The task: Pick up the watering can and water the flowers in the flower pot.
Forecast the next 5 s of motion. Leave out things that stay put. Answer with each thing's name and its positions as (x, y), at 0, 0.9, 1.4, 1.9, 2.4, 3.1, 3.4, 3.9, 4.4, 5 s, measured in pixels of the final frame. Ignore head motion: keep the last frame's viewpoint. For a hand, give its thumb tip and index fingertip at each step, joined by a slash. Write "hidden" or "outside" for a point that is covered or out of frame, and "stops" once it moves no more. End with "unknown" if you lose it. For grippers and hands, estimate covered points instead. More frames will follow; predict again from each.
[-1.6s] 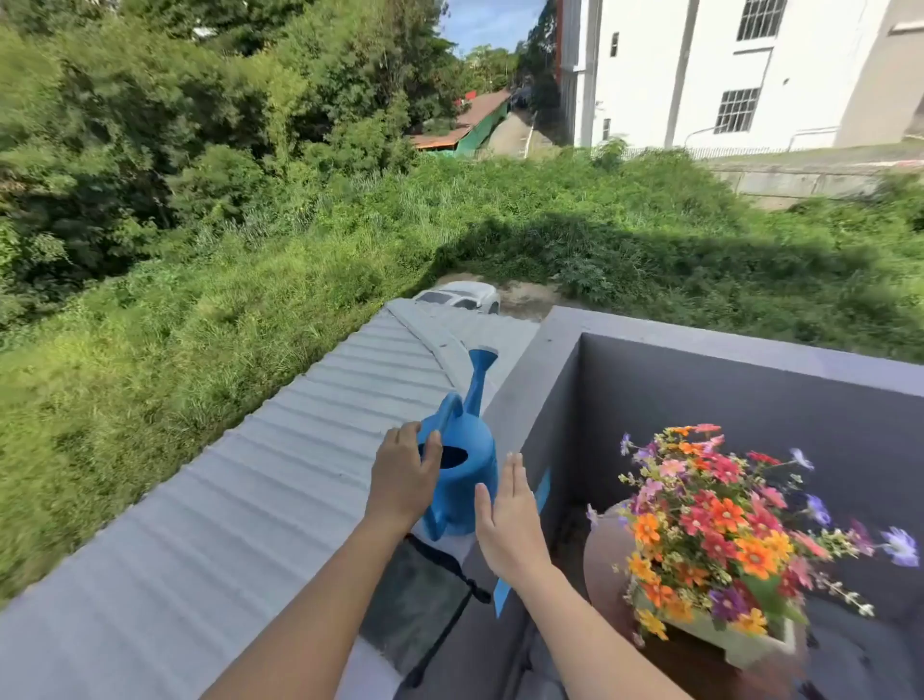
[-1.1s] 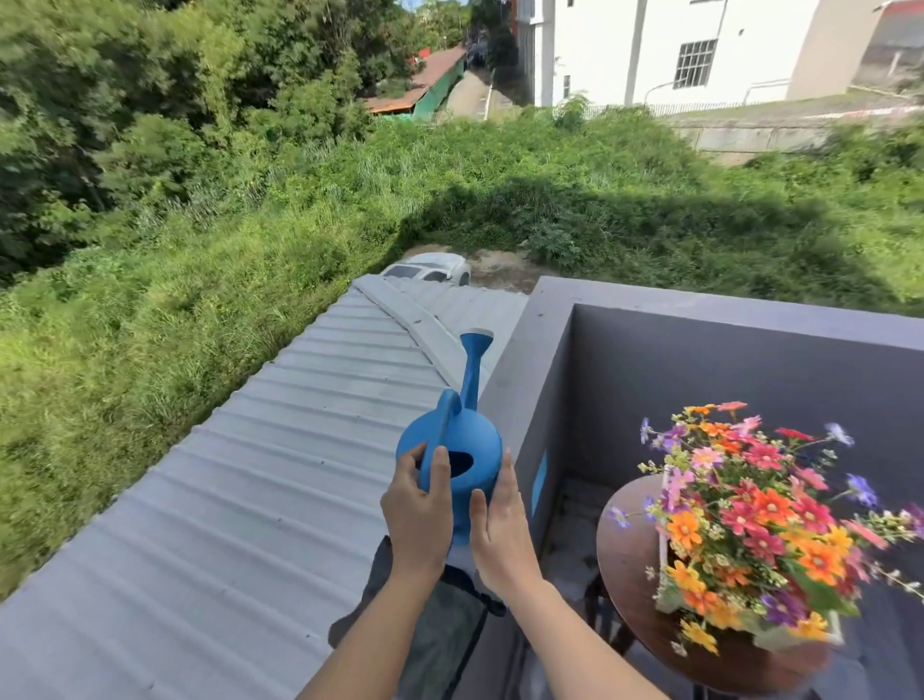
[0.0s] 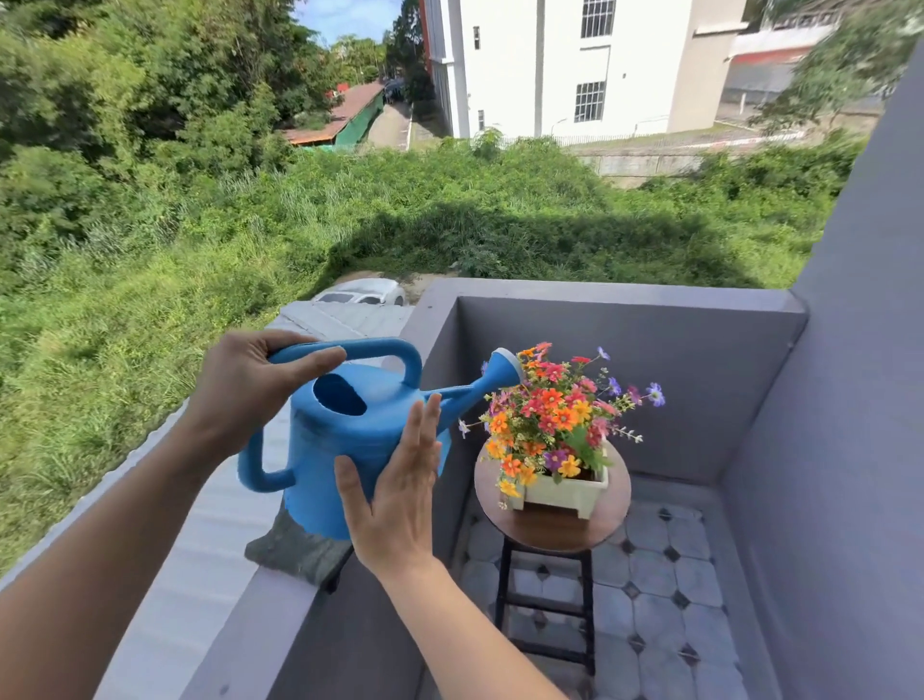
blue watering can: (358, 440) (309, 433) (329, 427) (272, 445) (317, 432) (262, 452) (287, 438) (243, 450) (295, 433) (283, 435)
left hand: (342, 351)/(337, 356) (344, 320)/(332, 324) (368, 300)/(355, 307) (337, 315)/(328, 318) (377, 306)/(364, 309) (337, 315)/(325, 320) (348, 293)/(334, 296) (317, 307)/(300, 312) (359, 295)/(342, 299) (358, 297)/(332, 301)
right hand: (342, 455)/(418, 394) (306, 439)/(374, 389) (334, 424)/(401, 371) (286, 435)/(370, 389) (333, 422)/(408, 377) (289, 433)/(376, 388) (311, 413)/(392, 364) (276, 427)/(362, 380) (325, 409)/(405, 364) (309, 410)/(397, 370)

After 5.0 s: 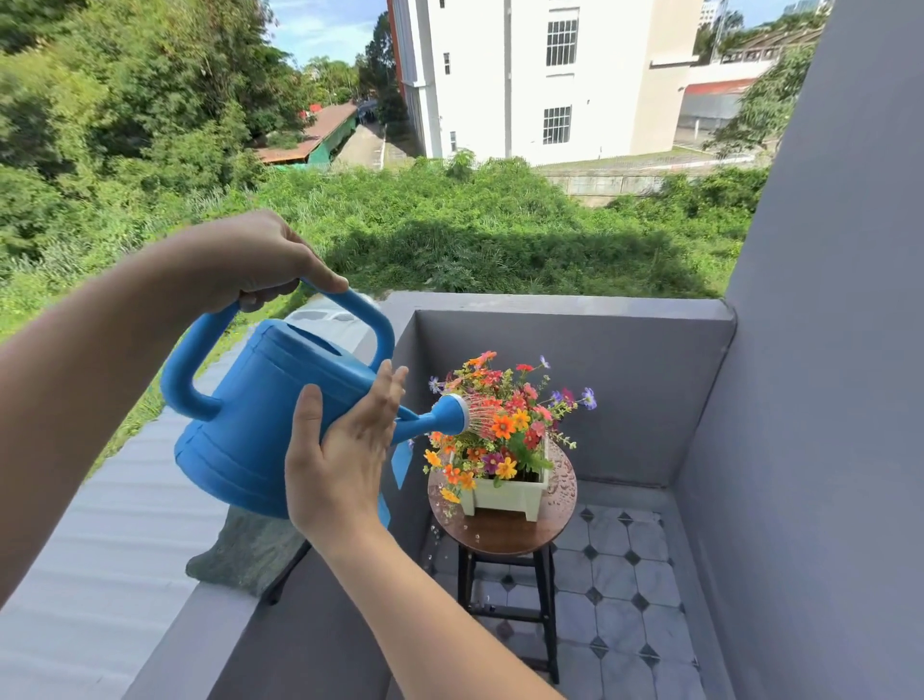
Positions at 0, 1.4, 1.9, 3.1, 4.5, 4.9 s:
blue watering can: (280, 413) (280, 392) (312, 409) (326, 427) (337, 386) (339, 388)
left hand: (348, 286)/(323, 292) (337, 258)/(315, 266) (363, 279)/(336, 285) (310, 326)/(316, 331) (317, 378)/(314, 370) (323, 377)/(321, 371)
right hand: (306, 386)/(385, 352) (312, 366)/(380, 329) (337, 380)/(406, 342) (322, 423)/(377, 365) (349, 398)/(374, 366) (356, 401)/(384, 375)

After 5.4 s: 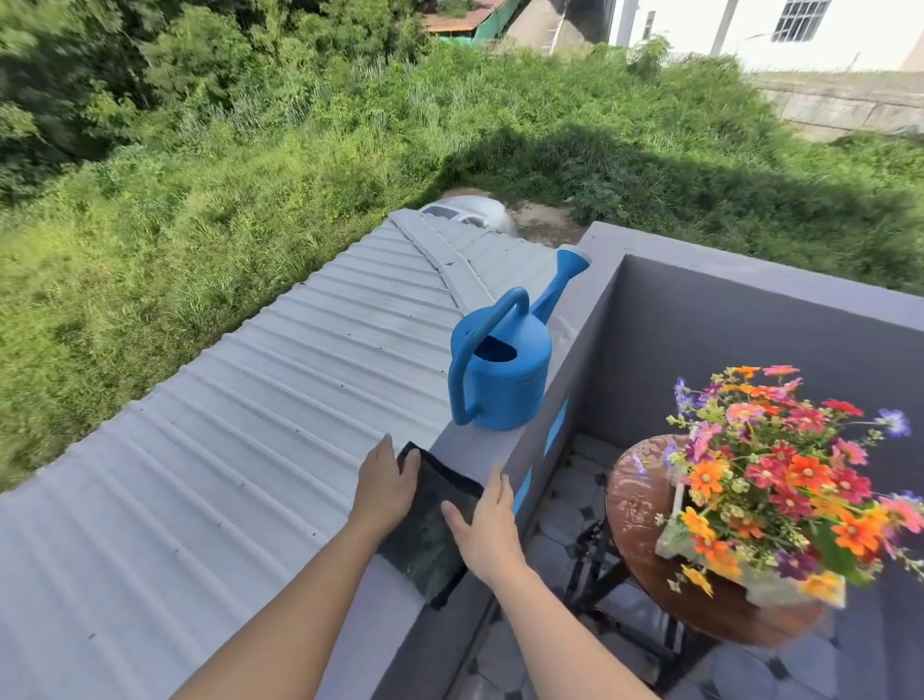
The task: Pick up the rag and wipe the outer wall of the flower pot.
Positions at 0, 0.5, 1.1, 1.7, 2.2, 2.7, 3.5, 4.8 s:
dark grey and yellow rag: (430, 522) (428, 536) (597, 632) (631, 564) (621, 549) (619, 565) (691, 511) (709, 537)
white flower pot with colorful flowers: (765, 505) (765, 505) (765, 505) (765, 505) (697, 471) (708, 490) (762, 473) (804, 455)
left hand: (413, 448)/(394, 438) (416, 485)/(392, 501) (563, 577)/(546, 546) (590, 524)/(588, 513) (607, 500)/(607, 488) (610, 516)/(603, 497) (689, 533)/(668, 487) (672, 489)/(670, 459)
right hand: (447, 498)/(498, 464) (446, 505)/(466, 495) (603, 593)/(616, 572) (707, 566)/(746, 542) (672, 528)/(690, 526) (678, 548)/(697, 537) (720, 529)/(750, 505) (780, 515)/(758, 495)

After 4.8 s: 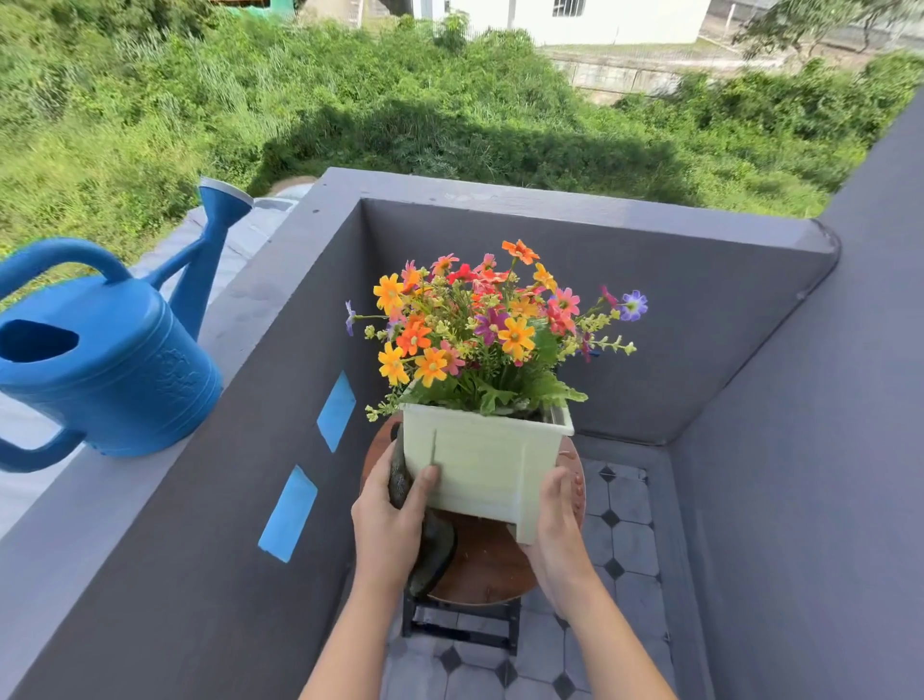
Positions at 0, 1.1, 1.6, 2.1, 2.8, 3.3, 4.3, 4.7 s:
dark grey and yellow rag: (427, 537) (361, 326) (327, 232) (511, 248) (406, 455) (358, 495) (566, 394) (511, 351)
left hand: (436, 466)/(419, 432) (410, 340)/(387, 300) (358, 288)/(347, 198) (450, 310)/(528, 200) (428, 287)/(390, 168) (388, 299)/(329, 236) (586, 379)/(602, 263) (557, 249)/(492, 170)
right hand: (542, 461)/(534, 440) (605, 360)/(535, 354) (658, 288)/(558, 285) (638, 303)/(543, 307) (683, 292)/(594, 301) (864, 248)/(556, 272) outside/(776, 318) outside/(760, 346)

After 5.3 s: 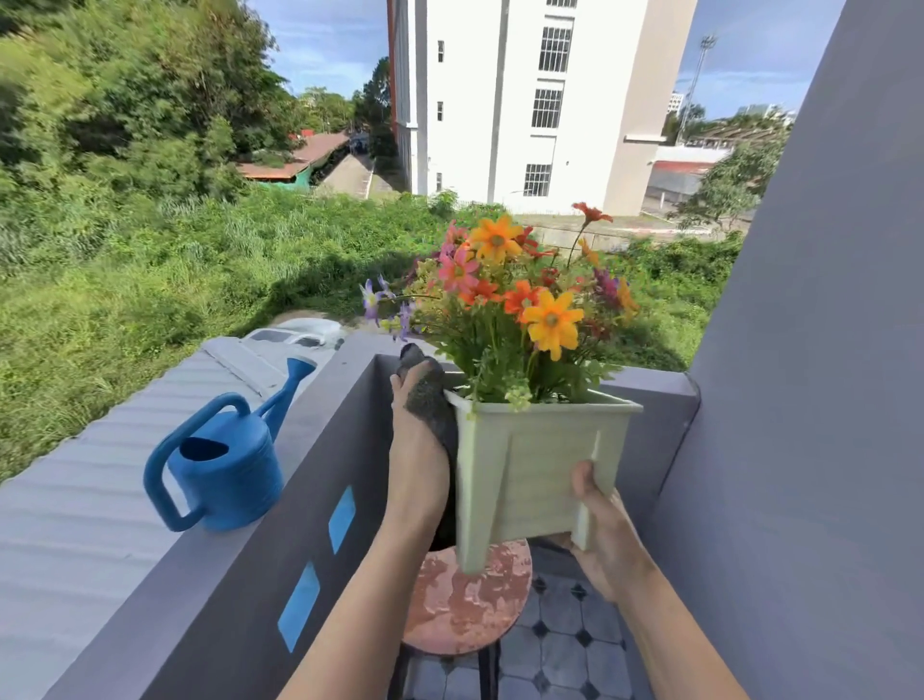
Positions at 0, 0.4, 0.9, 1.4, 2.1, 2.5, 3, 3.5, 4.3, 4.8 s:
dark grey and yellow rag: (433, 419) (422, 429) (414, 451) (435, 425) (461, 437) (455, 436) (420, 486) (405, 464) (458, 472) (416, 450)
white flower pot with colorful flowers: (528, 393) (523, 377) (493, 361) (506, 354) (554, 370) (551, 386) (539, 399) (480, 386) (543, 412) (514, 433)
left hand: (444, 390)/(452, 352) (406, 418)/(416, 416) (422, 428)/(395, 392) (461, 434)/(402, 381) (452, 423)/(479, 417) (458, 422)/(460, 397) (409, 412)/(435, 431) (404, 450)/(404, 430) (452, 464)/(462, 439) (411, 420)/(417, 390)
right hand: (590, 485)/(548, 445) (600, 465)/(547, 431) (570, 435)/(553, 408) (537, 454)/(530, 403) (579, 469)/(557, 442) (610, 504)/(554, 454) (613, 508)/(552, 469) (569, 443)/(577, 411) (581, 495)/(551, 459) (552, 506)/(534, 473)

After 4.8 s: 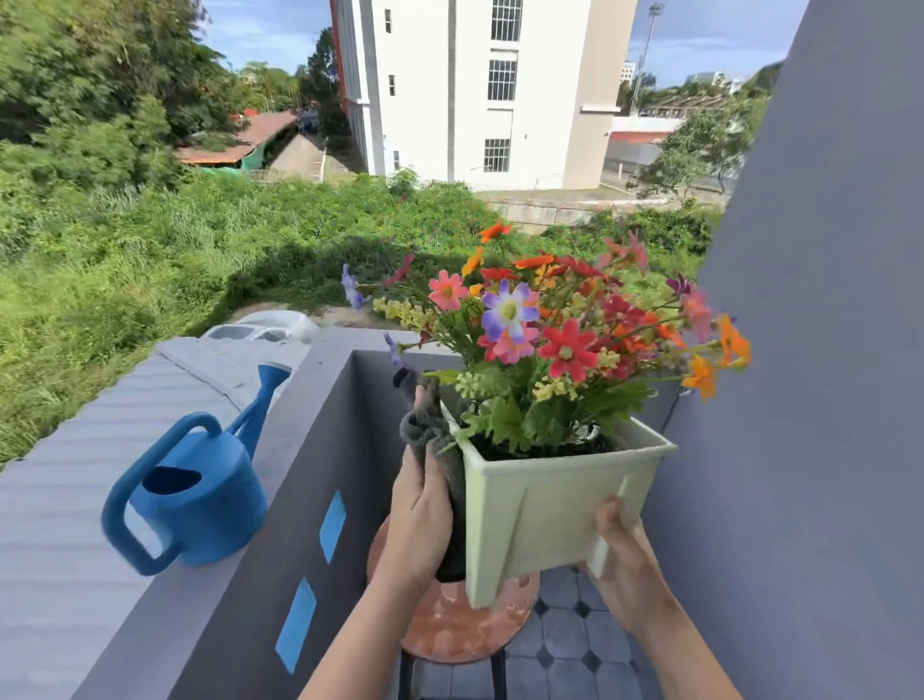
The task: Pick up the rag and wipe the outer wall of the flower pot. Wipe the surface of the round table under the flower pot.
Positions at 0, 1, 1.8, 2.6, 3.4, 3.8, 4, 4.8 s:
dark grey and yellow rag: (439, 462) (457, 560) (518, 548) (408, 530) (469, 590) (489, 607) (511, 565) (447, 517)
white flower pot with colorful flowers: (549, 433) (571, 400) (580, 398) (574, 406) (568, 407) (584, 406) (588, 405) (575, 401)
left hand: (432, 429)/(432, 392) (467, 548)/(455, 536) (533, 563)/(539, 541) (417, 540)/(401, 520) (488, 587)/(469, 568) (498, 637)/(514, 616) (530, 584)/(533, 554) (469, 520)/(471, 497)
right hand: (606, 515)/(566, 472) (586, 452)/(581, 455) (590, 443)/(593, 445) (583, 444)/(587, 445) (577, 442)/(581, 440) (596, 446)/(602, 442) (601, 446)/(604, 448) (588, 437)/(585, 448)

